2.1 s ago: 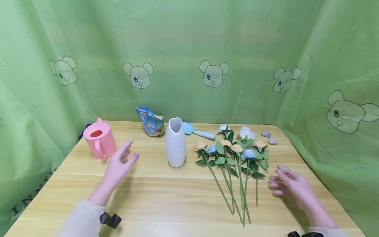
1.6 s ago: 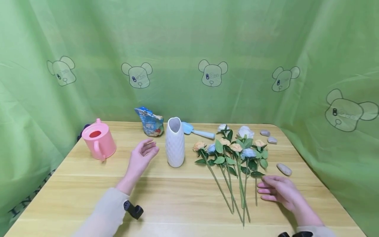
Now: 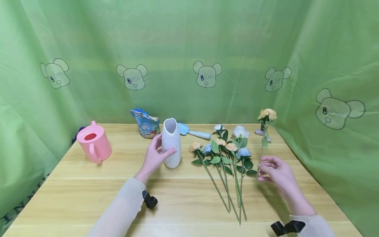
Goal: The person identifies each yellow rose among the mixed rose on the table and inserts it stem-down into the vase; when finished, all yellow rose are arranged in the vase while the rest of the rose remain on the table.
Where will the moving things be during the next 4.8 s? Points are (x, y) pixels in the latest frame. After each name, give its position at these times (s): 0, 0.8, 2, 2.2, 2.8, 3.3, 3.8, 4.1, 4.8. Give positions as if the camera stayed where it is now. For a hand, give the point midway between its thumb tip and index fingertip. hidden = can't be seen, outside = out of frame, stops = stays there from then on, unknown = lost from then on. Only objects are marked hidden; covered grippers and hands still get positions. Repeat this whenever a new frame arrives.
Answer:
yellow rose: (268, 115) (231, 78) (185, 62) (187, 69) (186, 70) (166, 116) stops
right hand: (266, 162) (228, 134) (187, 117) (188, 121) (185, 114) (194, 129) (217, 138) (223, 152) (219, 172)

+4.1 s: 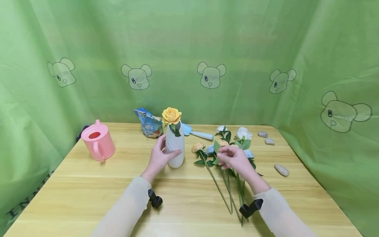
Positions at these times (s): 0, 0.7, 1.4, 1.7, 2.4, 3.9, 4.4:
yellow rose: (198, 147) (198, 148) (199, 140) (202, 132) (211, 93) (167, 69) (162, 105)
right hand: (226, 153) (222, 173) (219, 169) (218, 164) (213, 133) (187, 110) (195, 118)

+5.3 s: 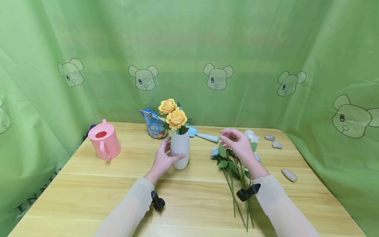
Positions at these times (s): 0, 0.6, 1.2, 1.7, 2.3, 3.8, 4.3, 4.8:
yellow rose: (228, 146) (228, 146) (228, 146) (228, 146) (228, 141) (229, 56) (231, 42) (214, 58)
right hand: (229, 134) (242, 154) (241, 168) (239, 170) (241, 167) (224, 95) (218, 81) (208, 94)

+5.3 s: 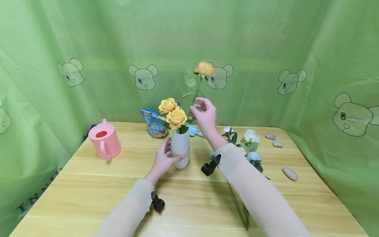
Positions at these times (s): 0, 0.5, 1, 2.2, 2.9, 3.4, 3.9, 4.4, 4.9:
yellow rose: (204, 69) (204, 80) (194, 97) stops
yellow rose: (240, 152) (240, 152) (240, 152) (240, 152) (240, 152) (239, 152) (242, 143) (244, 123) (259, 85)
right hand: (202, 104) (202, 115) (202, 127) (241, 154) (252, 170) (248, 174) (251, 167) (248, 150) (242, 114)

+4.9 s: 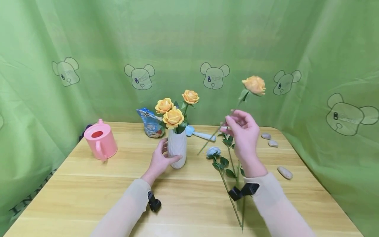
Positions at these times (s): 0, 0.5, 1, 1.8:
yellow rose: (254, 85) (256, 68) (221, 80) (188, 113)
right hand: (237, 114) (229, 94) (208, 107) (203, 137)

